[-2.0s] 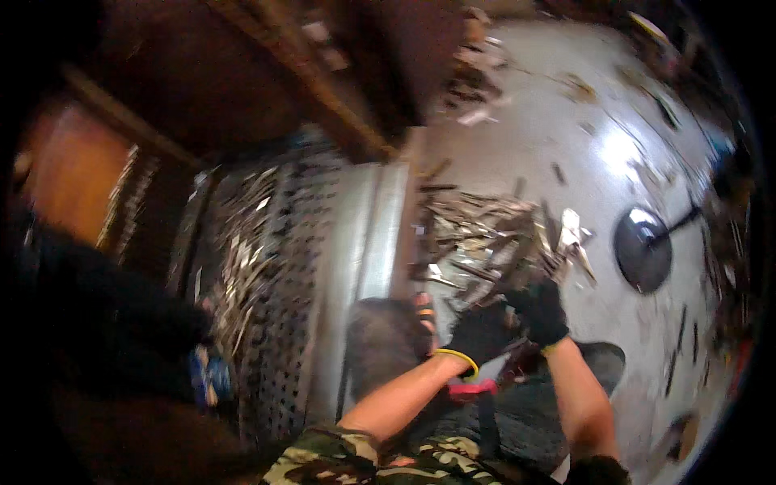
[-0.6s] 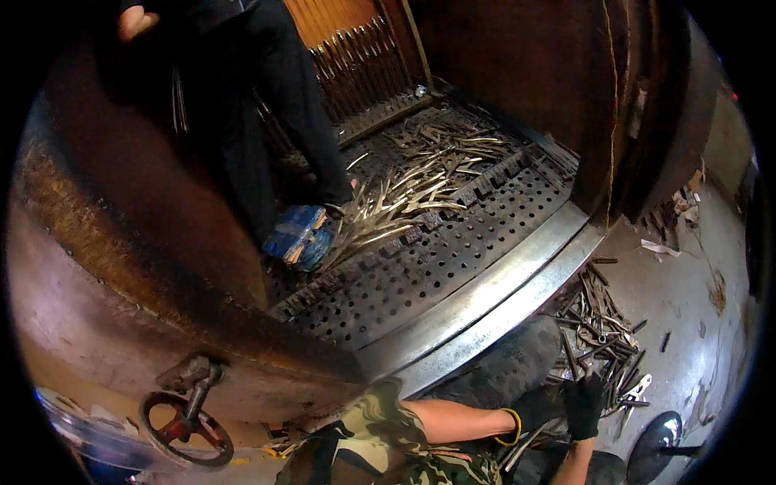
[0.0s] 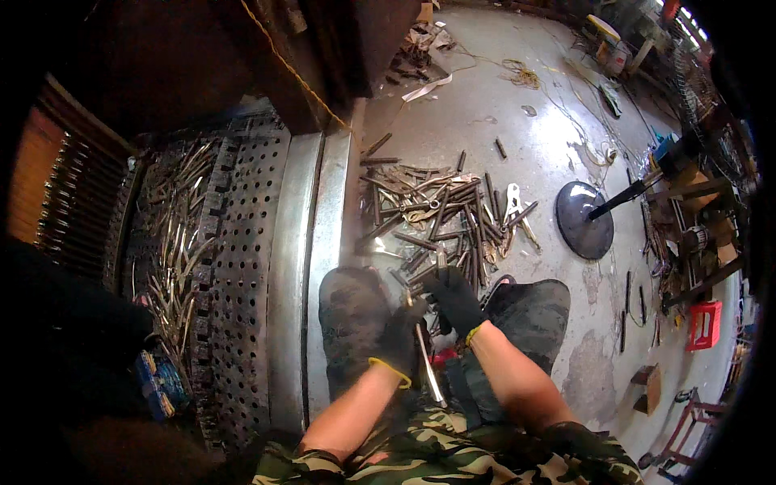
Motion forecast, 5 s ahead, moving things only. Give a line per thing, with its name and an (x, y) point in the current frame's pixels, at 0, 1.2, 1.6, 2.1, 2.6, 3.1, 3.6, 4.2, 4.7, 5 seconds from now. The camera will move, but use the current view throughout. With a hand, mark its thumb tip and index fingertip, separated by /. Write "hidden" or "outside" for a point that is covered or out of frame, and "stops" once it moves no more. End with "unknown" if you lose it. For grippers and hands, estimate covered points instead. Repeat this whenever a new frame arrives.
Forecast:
large silver locking pliers: (423, 346) (337, 228) (339, 221) (350, 231) (368, 253) (393, 281) (438, 266) (448, 266) (386, 311) (391, 321)
shiny silver locking pliers: (515, 212) (512, 206) (505, 213) (468, 147) (409, 239) (404, 257) (443, 274) (459, 267) (422, 254) (412, 247)
black utility knife: (441, 264) hidden (312, 245) stops
left hand: (419, 305)/(426, 313) (310, 179)/(348, 184) (317, 170)/(352, 181) (338, 177)/(364, 188) (370, 203)/(398, 199) (401, 226)/(412, 236) (438, 257)/(433, 250) (438, 252)/(436, 240) (412, 260)/(407, 275) (408, 266)/(417, 276)
right hand: (422, 283)/(426, 287) (496, 223)/(502, 219) (494, 229)/(502, 225) (473, 184)/(475, 172) (419, 245)/(425, 216) (432, 292)/(418, 288) (431, 319)/(447, 302) (447, 312)/(472, 285) (441, 307)/(468, 273) (439, 292)/(460, 267)

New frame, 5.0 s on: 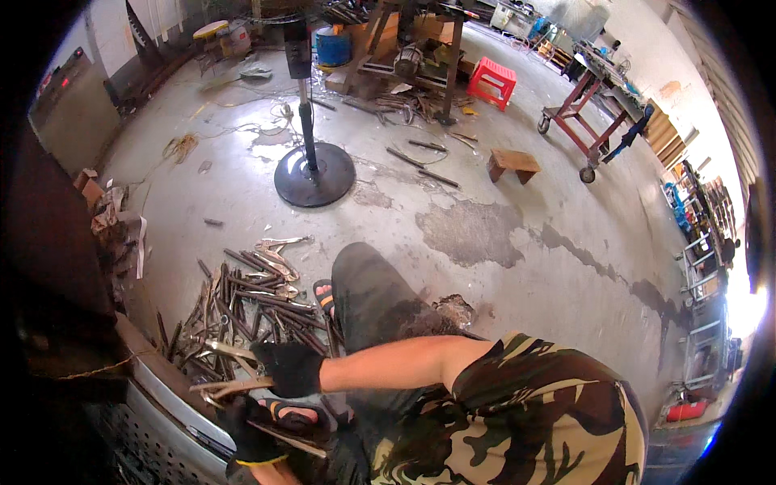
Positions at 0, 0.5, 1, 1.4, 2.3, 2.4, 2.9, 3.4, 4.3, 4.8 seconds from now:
large silver locking pliers: (279, 434) (269, 424) (267, 443) outside (287, 418) (305, 418) (320, 419) (321, 418) (333, 410) (318, 412)
shiny silver locking pliers: (236, 373) (245, 384) (245, 343) (265, 329) stops
black utility knife: (210, 444) (210, 444) (210, 444) (226, 434) (236, 355) (273, 391) (275, 394) (277, 398) hidden hidden
left hand: (235, 399)/(248, 395) (222, 393)/(242, 397) (215, 446)/(211, 421) outside/(197, 450) (247, 403)/(239, 399) (267, 399)/(254, 398) (286, 404)/(281, 401) (293, 404)/(286, 397) (296, 398)/(294, 395) (282, 400)/(285, 395)
right hand: (272, 382)/(258, 351) (270, 402)/(264, 363) (234, 381)/(217, 346) (252, 438)/(239, 434) (265, 366)/(251, 363) (296, 383)/(292, 383) (300, 398)/(291, 397) (297, 381)/(287, 387) (306, 397)/(301, 400) (291, 391)/(297, 389)

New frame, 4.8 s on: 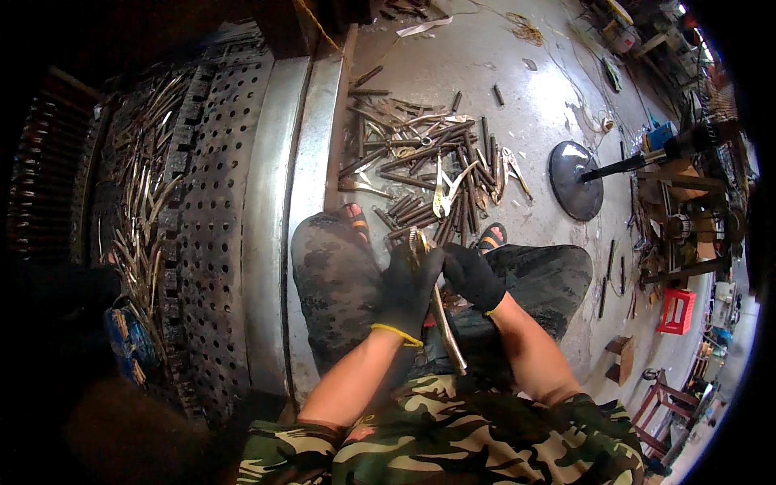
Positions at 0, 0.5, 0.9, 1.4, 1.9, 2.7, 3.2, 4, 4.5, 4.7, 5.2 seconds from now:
large silver locking pliers: (434, 297) (439, 295) (418, 273) (426, 262) (430, 259) (432, 265) (431, 264) (312, 200) hidden hidden hidden
black utility knife: hidden hidden (463, 243) hidden hidden hidden hidden (480, 217) (518, 129) (542, 93) (607, 107)
left hand: (436, 256)/(431, 252) (443, 260)/(426, 249) (413, 250)/(415, 239) (453, 261)/(428, 248) (458, 259)/(427, 249) (453, 262)/(428, 254) (447, 262)/(436, 253) (247, 178)/(281, 168) (157, 176)/(171, 175) (347, 145)/(335, 147) (439, 213)/(426, 217)
right hand: (443, 260)/(439, 262) (439, 264)/(435, 263) (462, 266)/(461, 243) (457, 278)/(448, 266) (458, 265)/(452, 256) (454, 276)/(449, 265) (455, 267)/(452, 258) (483, 227)/(485, 222) (485, 181)/(485, 169) (510, 131)/(503, 133) (568, 141)/(560, 146)

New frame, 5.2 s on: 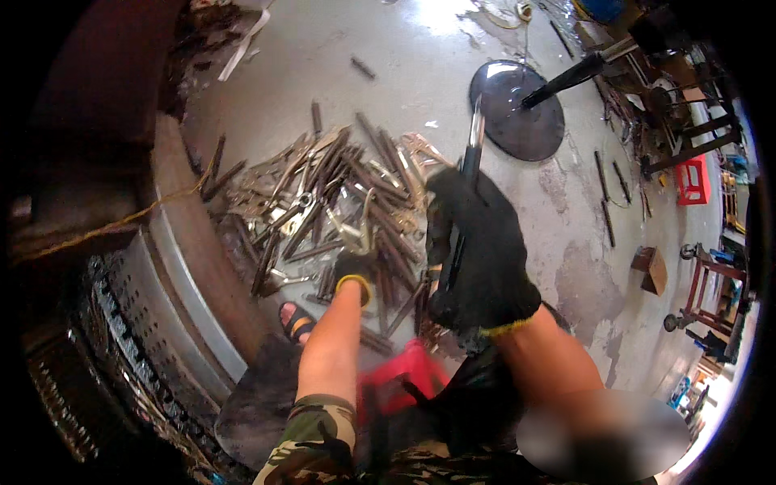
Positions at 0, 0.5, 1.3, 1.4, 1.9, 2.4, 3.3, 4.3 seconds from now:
shiny silver locking pliers: (356, 234) (377, 250) (335, 441) (352, 450) (376, 439) (371, 444) (378, 422) (338, 438)
black utility knife: (470, 170) (424, 185) (368, 467) (378, 456) (370, 403) (357, 393) (360, 388) (374, 373)
left hand: (371, 254)/(363, 262) (385, 255)/(363, 255) (301, 425)/(292, 397) (324, 430)/(307, 412) (356, 434)/(345, 404) (350, 435)/(357, 419) (352, 406)/(349, 389) (326, 439)/(322, 420)
right hand: (443, 179)/(435, 190) (391, 227)/(398, 216) outside/(343, 466) (371, 477)/(366, 462) (376, 415)/(373, 408) (365, 404)/(359, 394) (360, 396)/(363, 384) (399, 390)/(374, 379)

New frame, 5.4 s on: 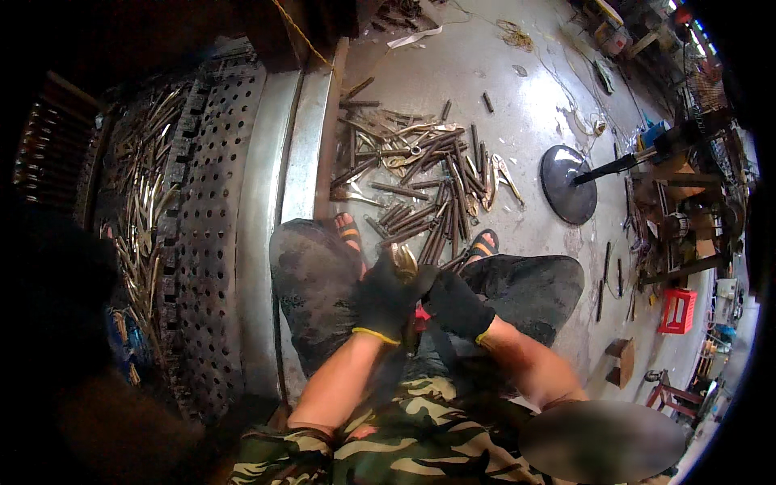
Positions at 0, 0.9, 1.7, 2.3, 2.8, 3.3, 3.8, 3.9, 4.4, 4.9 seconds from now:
shiny silver locking pliers: (404, 269) (299, 208) hidden hidden hidden hidden hidden hidden hidden hidden
silver locking pliers: hidden hidden hidden hidden hidden (361, 151) (434, 120) (452, 146) (422, 174) (381, 210)
black utility knife: hidden (487, 213) (505, 176) (516, 123) (539, 129) (498, 120) (534, 148) (512, 186) (482, 255) (436, 262)
dark metal rod: hidden hidden hidden hidden hidden (376, 217) (429, 266) (442, 291) (421, 307) hidden
left hand: (428, 269)/(404, 258) (264, 194)/(274, 196) (118, 254)/(124, 252) (369, 180)/(355, 170) (367, 156)/(357, 150) (360, 164)/(367, 169) (384, 187)/(402, 204) (391, 217)/(404, 234) (423, 228)/(428, 203) (375, 237)/(387, 214)
right hand: (421, 293)/(416, 286) (481, 239)/(481, 220) (492, 189)/(488, 182) (510, 114)/(502, 124) (528, 128)/(520, 133) (484, 122)/(486, 128) (508, 169)/(504, 141) (489, 213)/(480, 183) (438, 279)/(450, 256) (398, 304)/(397, 287)

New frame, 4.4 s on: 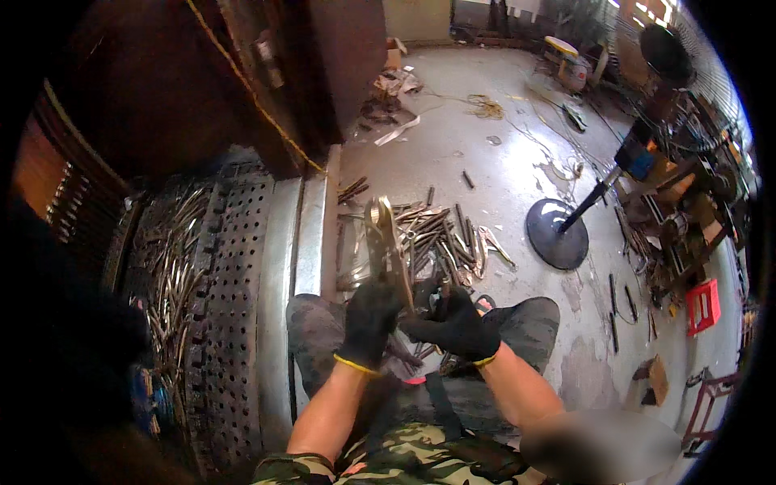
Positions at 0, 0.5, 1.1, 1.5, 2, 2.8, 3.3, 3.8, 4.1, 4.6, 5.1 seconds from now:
silver locking pliers: (387, 252) (360, 283) (381, 371) (408, 380) (412, 379) (396, 365) (395, 366) (399, 361) (401, 350) stops
black utility knife: (441, 306) (405, 316) (397, 369) (366, 310) (382, 316) (403, 324) (398, 321) hidden hidden hidden hidden
left hand: (395, 294)/(398, 275) (357, 303)/(368, 287) (375, 338)/(378, 329) (400, 352)/(395, 333) (412, 350)/(400, 336) (397, 337)/(394, 327) (393, 335)/(395, 326) (393, 328)/(391, 325) (393, 319)/(381, 319) stops
right hand: (408, 329)/(414, 310) (379, 352)/(377, 339) (397, 396)/(383, 384) (377, 328)/(383, 317) (398, 333)/(398, 326) (400, 335)/(400, 330) (398, 331)/(393, 323) (401, 335)/(398, 329) (390, 335)/(391, 332) (402, 334)/(394, 320) (394, 340)/(387, 329)

